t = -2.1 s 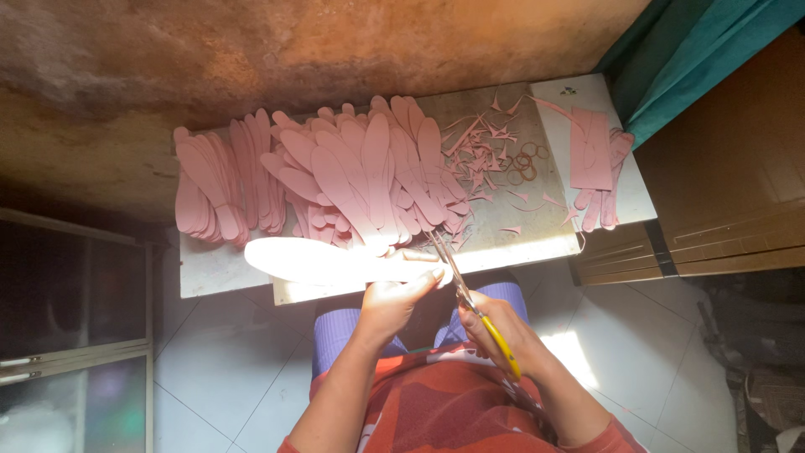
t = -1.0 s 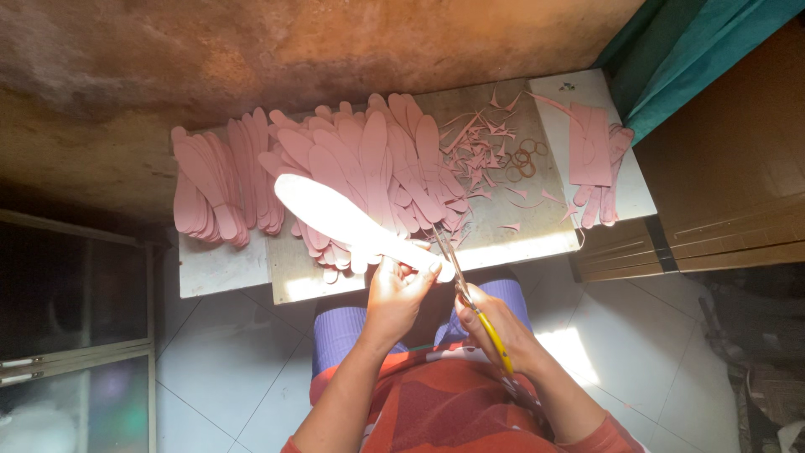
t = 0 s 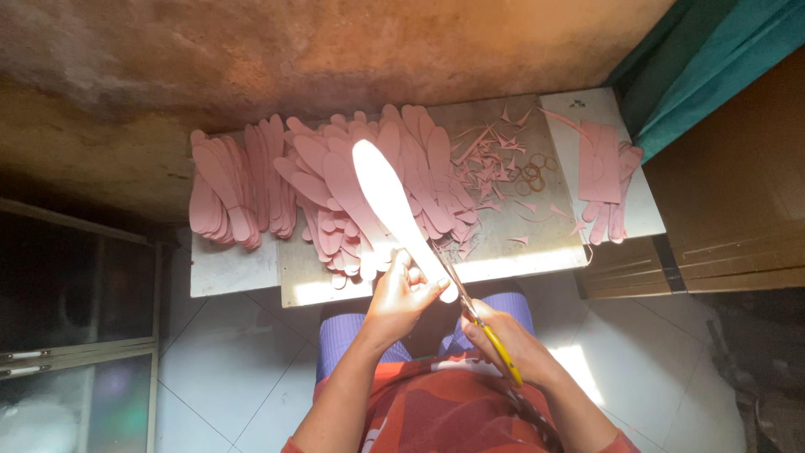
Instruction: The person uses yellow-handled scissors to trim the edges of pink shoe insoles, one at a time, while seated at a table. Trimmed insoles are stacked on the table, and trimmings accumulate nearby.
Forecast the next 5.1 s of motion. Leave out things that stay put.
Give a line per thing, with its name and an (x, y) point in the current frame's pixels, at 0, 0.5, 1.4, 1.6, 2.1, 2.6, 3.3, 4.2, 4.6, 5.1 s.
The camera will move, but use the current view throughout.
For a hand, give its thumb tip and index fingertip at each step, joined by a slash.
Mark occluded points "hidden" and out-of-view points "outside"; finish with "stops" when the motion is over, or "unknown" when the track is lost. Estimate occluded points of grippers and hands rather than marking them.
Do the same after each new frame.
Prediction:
yellow-handled scissors: (475, 313) (481, 301) (483, 292) (470, 290) (566, 210) (610, 191) stops
pink insole: (399, 216) (407, 222) (431, 252) (448, 245) (464, 269) (494, 240) (474, 247) (439, 181) (351, 205) (406, 176)
bunch of pink insoles: (358, 198) (358, 198) (358, 198) (358, 198) (358, 198) (358, 198) (358, 198) (358, 198) (358, 198) (380, 191)
left hand: (442, 282)/(431, 259) (445, 282)/(435, 260) (428, 257)/(436, 250) (456, 273)/(465, 267) (471, 284)/(469, 271) (505, 256)/(503, 243) (487, 259)/(484, 249) (390, 212)/(375, 207) (349, 215)/(345, 209) (383, 216)/(354, 200)
right hand: (461, 320)/(462, 322) (468, 306)/(472, 321) (462, 310)/(473, 304) (463, 300)/(470, 293) (550, 204)/(577, 208) (590, 189)/(611, 184) (523, 161)/(524, 155) (444, 200)/(436, 211) (365, 234)/(369, 212) (397, 209)/(422, 191)

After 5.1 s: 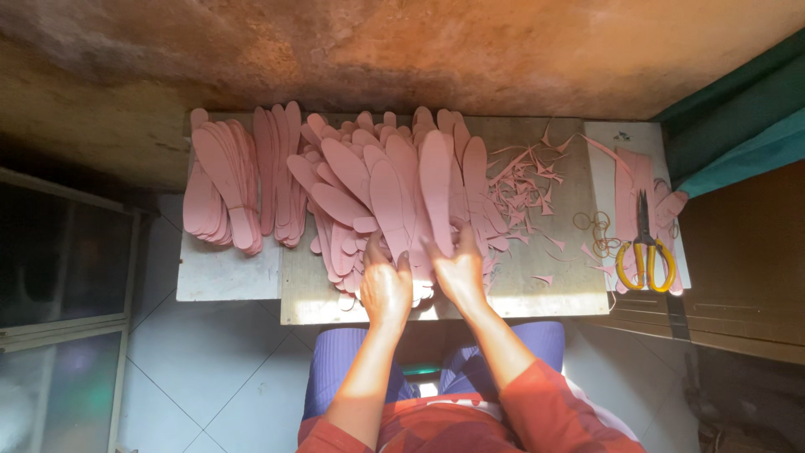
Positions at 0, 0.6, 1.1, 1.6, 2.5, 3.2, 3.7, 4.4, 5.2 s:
bunch of pink insoles: (402, 209) (404, 215) (410, 204) (431, 196) (458, 271) (461, 288) (459, 288) (443, 281) (462, 298)
small stack of pink insoles: hidden hidden hidden hidden (490, 253) (488, 285) (495, 289) (539, 235) (532, 229)
left hand: (408, 244)/(376, 221) (380, 234)/(355, 215) (367, 237)/(343, 218) (440, 234)/(397, 202) (482, 282)/(493, 272) (485, 296)/(485, 273) (478, 294)/(479, 276) (466, 281)/(468, 271) (472, 292)/(477, 277)
right hand: (423, 236)/(450, 217) (418, 221)/(448, 198) (425, 233)/(442, 186) (450, 241)/(465, 223) (483, 267)/(502, 244) (496, 285)/(503, 264) (495, 273)/(492, 261) (541, 222)/(585, 200) (488, 288)/(490, 279)

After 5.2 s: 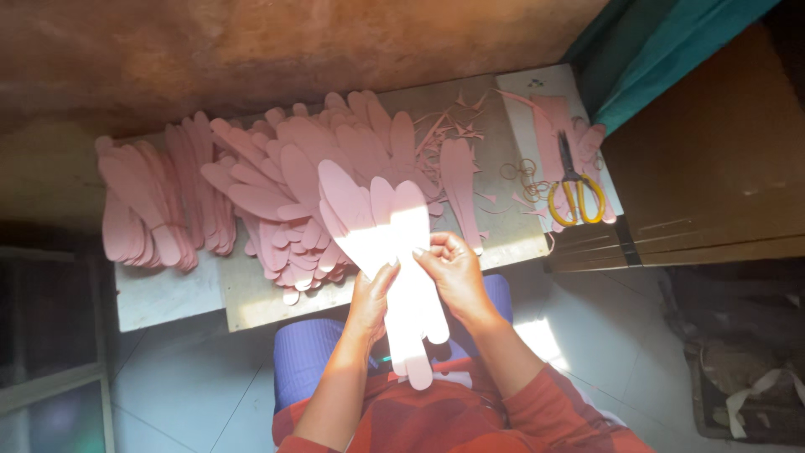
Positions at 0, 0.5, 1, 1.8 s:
bunch of pink insoles: (395, 264) (423, 265) (473, 287) (376, 268)
left hand: (397, 254)/(403, 240) (445, 270)/(443, 256) (489, 297)/(491, 281) (394, 271)/(392, 256)
right hand: (414, 249)/(416, 240) (523, 188)/(507, 146) (522, 171)/(521, 168) (413, 98)/(402, 82)

